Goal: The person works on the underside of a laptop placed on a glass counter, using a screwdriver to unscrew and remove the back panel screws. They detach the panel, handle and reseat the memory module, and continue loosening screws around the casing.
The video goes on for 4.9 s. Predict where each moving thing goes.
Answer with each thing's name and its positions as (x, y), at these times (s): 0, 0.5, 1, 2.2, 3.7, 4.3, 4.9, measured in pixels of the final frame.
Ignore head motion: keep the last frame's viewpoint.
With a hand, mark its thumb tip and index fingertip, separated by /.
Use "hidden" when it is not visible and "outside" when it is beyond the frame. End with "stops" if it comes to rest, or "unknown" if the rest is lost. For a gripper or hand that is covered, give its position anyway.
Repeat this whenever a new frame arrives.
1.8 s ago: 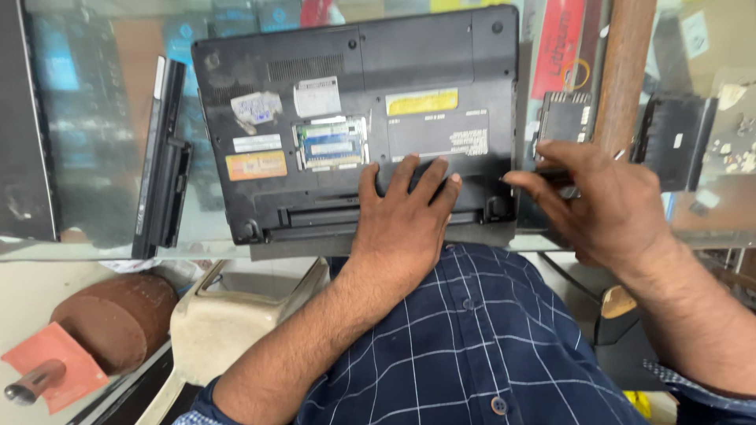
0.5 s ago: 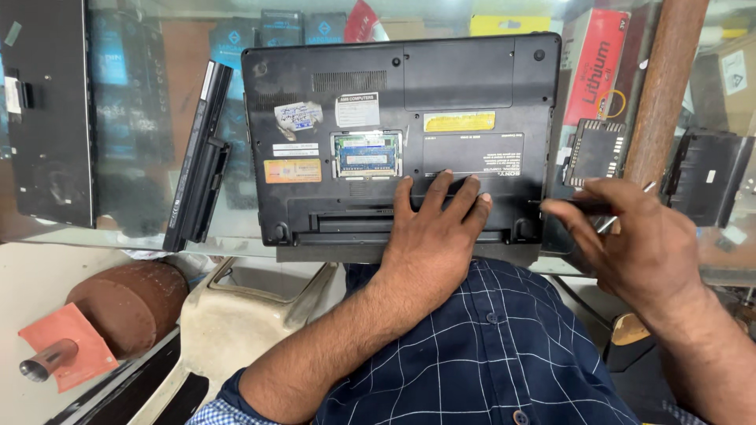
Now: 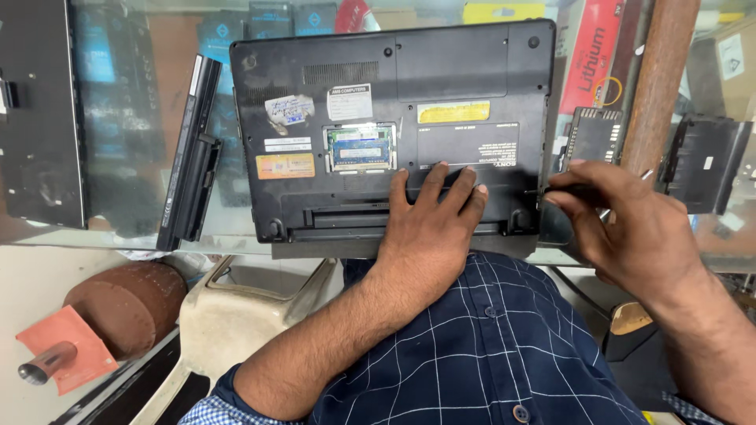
black screwdriver with red cap: (576, 190) (710, 163) (703, 156) (650, 168) (479, 246) (484, 249) (482, 191)
left hand: (463, 227)/(477, 190) (463, 230)/(478, 191) (468, 229)/(476, 195) (507, 232)/(502, 185) (414, 237)/(403, 225) (419, 240)/(410, 229) (364, 181)/(329, 118)
right hand: (553, 205)/(582, 161) (658, 174)/(681, 156) (676, 149)/(736, 122) (668, 156)/(662, 158) (466, 248)/(508, 216) (466, 249)/(518, 217) (477, 193)/(510, 156)

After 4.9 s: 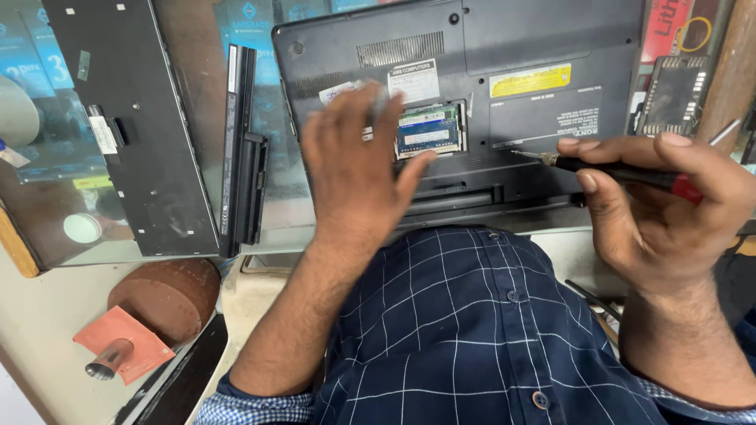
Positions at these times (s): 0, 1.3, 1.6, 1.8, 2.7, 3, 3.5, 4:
black screwdriver with red cap: (608, 171) (511, 146) (505, 145) (520, 141) (511, 150) (499, 150) (493, 146) (498, 135)
left hand: (436, 162)/(396, 98) (415, 162)/(350, 81) (340, 136)/(285, 83) (334, 142)/(280, 97) (336, 144)/(284, 101) (338, 139)/(285, 96) (336, 135)/(284, 91) (337, 135)/(286, 97)
right hand: (590, 171)/(663, 136) (501, 166)/(515, 129) (504, 164)/(509, 133) (502, 155)/(532, 114) (506, 172)/(507, 132) (498, 167)/(496, 138) (494, 169)/(488, 139) (481, 144)/(494, 108)

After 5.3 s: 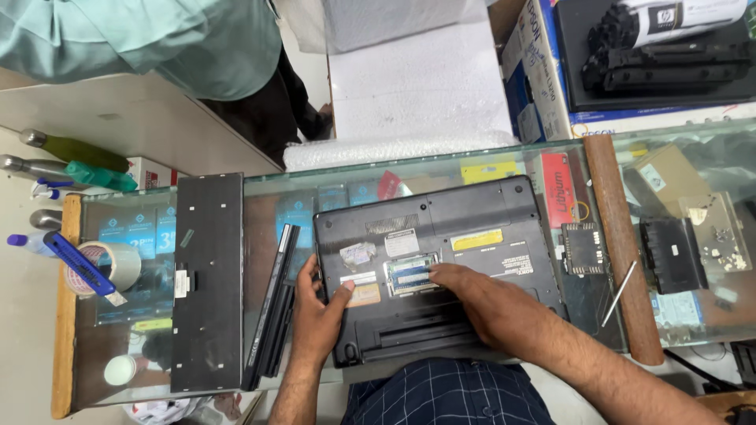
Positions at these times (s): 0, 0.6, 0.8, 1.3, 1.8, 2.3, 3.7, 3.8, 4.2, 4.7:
black screwdriver with red cap: hidden (468, 278) (466, 281) (477, 281) (464, 286) (507, 282) (566, 316) (559, 312) (560, 307) (555, 297)
left hand: (350, 286)/(312, 259) (353, 287)/(315, 258) (354, 288)/(315, 259) (355, 288)/(316, 258) (354, 288)/(315, 258) (354, 289)/(313, 257) (471, 317)/(483, 318) (473, 318)/(485, 319) (472, 310)/(482, 308) (472, 307)/(477, 282)
right hand: (457, 300)/(441, 278) (464, 295)/(460, 265) (457, 291)/(463, 263) (464, 291)/(470, 259) (468, 304)/(458, 282) (492, 287)/(512, 261) (558, 316)/(587, 285) (554, 315)/(585, 282) (559, 309)/(589, 281) (549, 299)/(580, 263)

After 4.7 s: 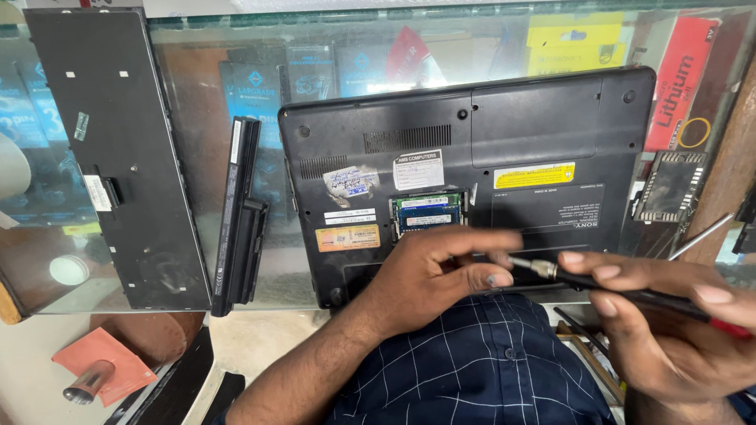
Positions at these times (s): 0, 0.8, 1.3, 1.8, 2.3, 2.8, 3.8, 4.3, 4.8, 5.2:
black screwdriver with red cap: (630, 295) (514, 173) (505, 178) (504, 158) (520, 161) (502, 176) (533, 188) (742, 229) (665, 182) outside
small black memory cover panel: (670, 187) (670, 187) (670, 187) (670, 187) (670, 187) (670, 187) (670, 187) (670, 187) (654, 188) (732, 213)
left hand: (504, 281)/(513, 236) (366, 206)/(348, 156) (360, 214)/(352, 173) (377, 240)/(370, 197) (383, 269)/(373, 223) (391, 268)/(381, 221) (425, 277)/(410, 234) (481, 267)/(471, 221) (452, 270)/(438, 227) (505, 279)/(493, 233)
right hand: (613, 286)/(702, 272) (499, 182)/(514, 149) (478, 178)/(492, 134) (475, 162)/(495, 114) (490, 174)/(496, 119) (488, 185)/(488, 133) (509, 197)/(547, 145) (702, 230)/outside (639, 225)/(675, 138) outside/(737, 135)

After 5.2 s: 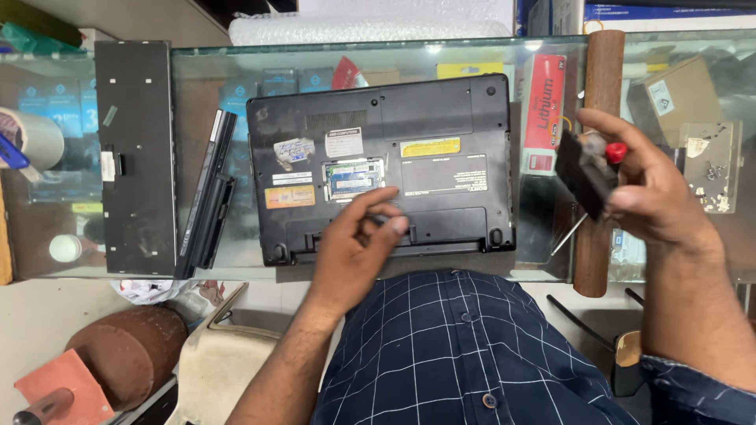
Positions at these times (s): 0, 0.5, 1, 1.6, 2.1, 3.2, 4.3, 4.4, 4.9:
black screwdriver with red cap: (613, 155) (446, 182) (433, 211) (441, 205) (391, 213) (392, 226) (395, 226) (398, 231) (402, 220)
small black memory cover panel: (585, 175) (413, 189) (364, 183) (374, 200) (354, 173) (357, 174) stops
left hand: (405, 224)/(398, 190) (414, 231)/(402, 195) (332, 204)/(341, 187) (346, 211)/(350, 193) (319, 195)/(301, 168) (340, 201)/(333, 181) (339, 201)/(331, 184) (340, 202)/(332, 184) (348, 204)/(332, 187)
right hand: (610, 198)/(582, 122) (423, 227)/(425, 143) (410, 200)/(402, 179) (412, 211)/(394, 178) (378, 191)/(369, 176) (380, 207)/(371, 191) (399, 224)/(369, 194) (400, 233)/(372, 193) (397, 212)/(386, 178)

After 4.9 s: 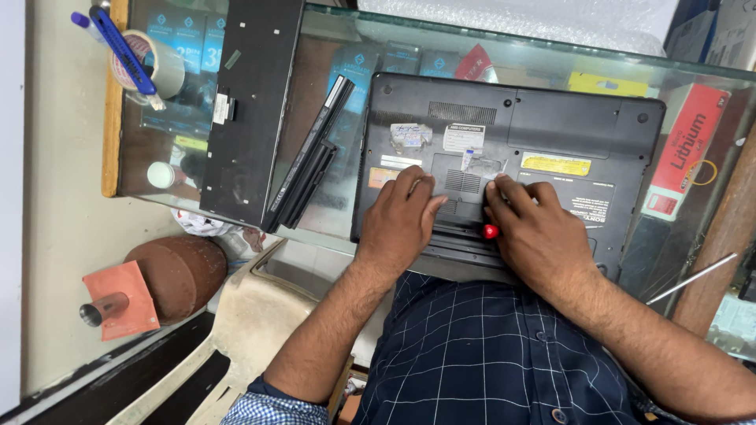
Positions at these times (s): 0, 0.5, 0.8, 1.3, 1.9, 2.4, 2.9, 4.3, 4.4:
black screwdriver with red cap: (495, 231) (485, 249) (476, 254) (485, 237) (534, 192) (486, 199) (482, 198) (467, 195) (480, 188)
left hand: (444, 202)/(431, 181) (441, 202)/(434, 177) (449, 239)/(444, 197) (459, 261)/(445, 198) (476, 281)/(484, 201) stops
right hand: (491, 222)/(490, 186) (498, 243)/(480, 197) (489, 247)/(472, 198) (487, 248)/(464, 195) (517, 185)/(539, 164) (479, 197)/(489, 187) (468, 195)/(479, 183) (453, 205)/(460, 167) (458, 207)/(473, 166)

